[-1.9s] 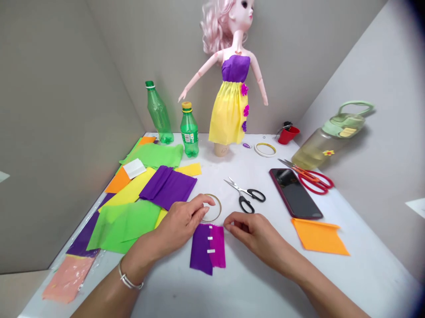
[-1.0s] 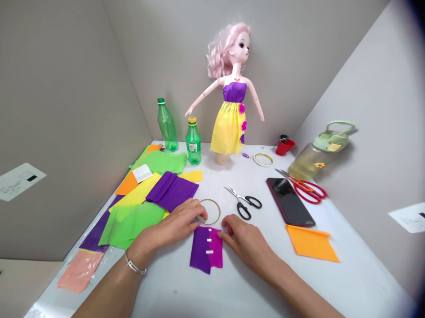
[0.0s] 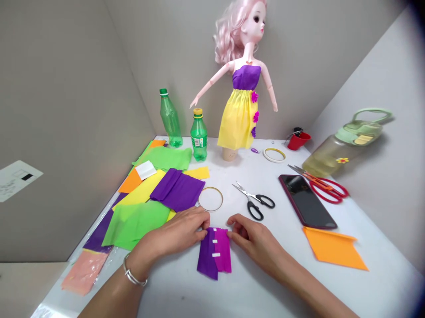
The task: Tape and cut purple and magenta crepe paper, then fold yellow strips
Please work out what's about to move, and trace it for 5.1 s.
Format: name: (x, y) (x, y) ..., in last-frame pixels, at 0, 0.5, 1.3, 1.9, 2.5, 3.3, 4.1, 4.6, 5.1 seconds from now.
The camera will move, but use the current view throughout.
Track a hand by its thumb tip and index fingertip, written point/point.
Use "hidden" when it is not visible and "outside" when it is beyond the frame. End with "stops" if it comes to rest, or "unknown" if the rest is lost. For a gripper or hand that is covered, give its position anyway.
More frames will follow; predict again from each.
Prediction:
taped purple and magenta crepe paper: (214, 252) (214, 251) (203, 246) (193, 244) (188, 242) (194, 227) (241, 230) (237, 230) (267, 202)
left hand: (205, 229)/(205, 233) (203, 224)/(204, 228) (198, 248)/(195, 252) (187, 246)/(180, 250) (180, 240)/(174, 245) (181, 220)/(178, 216) (233, 214)/(229, 212) (230, 213)/(225, 213) (220, 192)/(213, 207)
right hand: (230, 232)/(228, 229) (229, 240)/(218, 242) (228, 229)/(218, 220) (226, 234)/(217, 231) (223, 235)/(220, 241) outside unknown

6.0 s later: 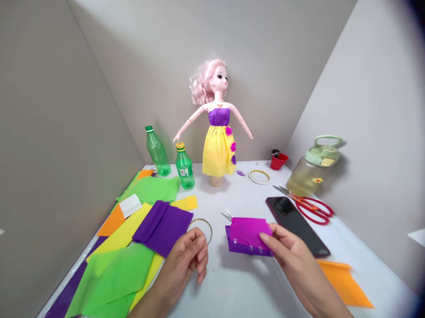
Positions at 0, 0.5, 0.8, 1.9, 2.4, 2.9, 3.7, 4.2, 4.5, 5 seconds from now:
taped purple and magenta crepe paper: (250, 237) (249, 234) (250, 235) (244, 246) (244, 244) (253, 236) (222, 245) (227, 276) (228, 263) (227, 261)
black-handled scissors: (229, 216) (229, 216) (229, 216) (229, 216) (229, 216) (229, 216) (229, 216) (229, 216) (229, 216) (241, 229)
left hand: (208, 235)/(200, 251) (205, 233)/(207, 227) (201, 237)/(205, 229) unknown
right hand: (260, 232)/(257, 237) (260, 231)/(251, 227) (262, 230)/(254, 230) (254, 241)/(252, 244) (254, 241)/(250, 242) (266, 231)/(262, 227) (252, 236)/(243, 240) (237, 260)/(241, 264) (249, 241)/(243, 243) (250, 240)/(246, 230)

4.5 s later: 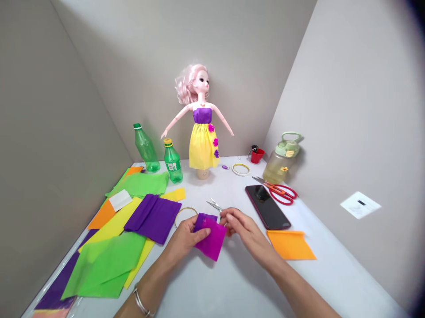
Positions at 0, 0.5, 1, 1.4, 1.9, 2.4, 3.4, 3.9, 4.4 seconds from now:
taped purple and magenta crepe paper: (210, 237) (209, 235) (197, 226) (188, 230) (190, 234) (190, 234) (190, 230) (191, 230) (198, 234)
black-handled scissors: (222, 211) (223, 212) (231, 215) (214, 231) (210, 233) (209, 233) (212, 233) stops
left hand: (214, 230)/(214, 224) (212, 227)/(213, 229) (200, 218)/(199, 221) (193, 220)/(190, 227) (194, 225)/(194, 230) (193, 226)/(194, 230) (196, 223)/(196, 225) (197, 222)/(196, 224) (204, 227)/(203, 229)
right hand: (227, 217)/(222, 221) (231, 221)/(228, 214) (233, 229)/(224, 210) (223, 252)/(212, 228) (221, 256)/(213, 244) (220, 251)/(210, 239) (219, 253)/(211, 234) stops

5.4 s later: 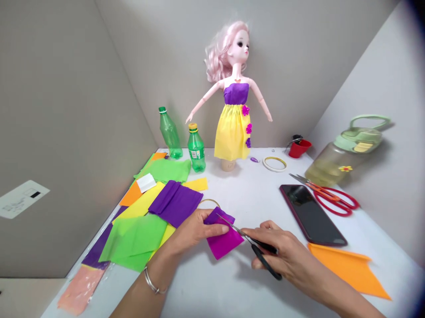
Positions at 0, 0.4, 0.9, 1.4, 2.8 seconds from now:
left hand: (230, 228)/(228, 229) (227, 221)/(227, 217) (226, 219)/(221, 221) (230, 223)/(225, 224) (234, 228)/(227, 229)
right hand: (247, 261)/(239, 244) (253, 250)/(240, 244) (246, 267)/(237, 234) (245, 267)/(243, 249) (251, 255)/(240, 251)

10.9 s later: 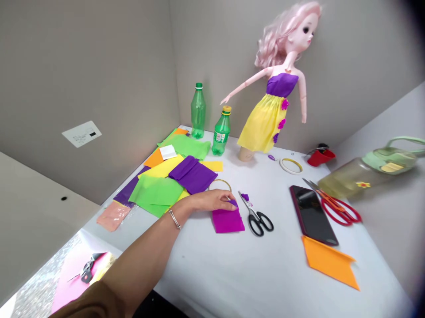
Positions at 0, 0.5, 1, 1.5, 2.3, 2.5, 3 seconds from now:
black-handled scissors: (254, 216) (255, 217) (250, 202) (250, 202) (258, 210) (254, 214) (258, 210)
small purple crepe paper scrap: (246, 198) (246, 198) (246, 198) (246, 198) (245, 191) (239, 200) (229, 180)
left hand: (237, 212)/(237, 207) (234, 215)/(244, 207) (237, 217)/(245, 205) (231, 210)/(238, 204) (233, 186)/(231, 182) (240, 198)/(237, 192) (229, 178)/(226, 184)

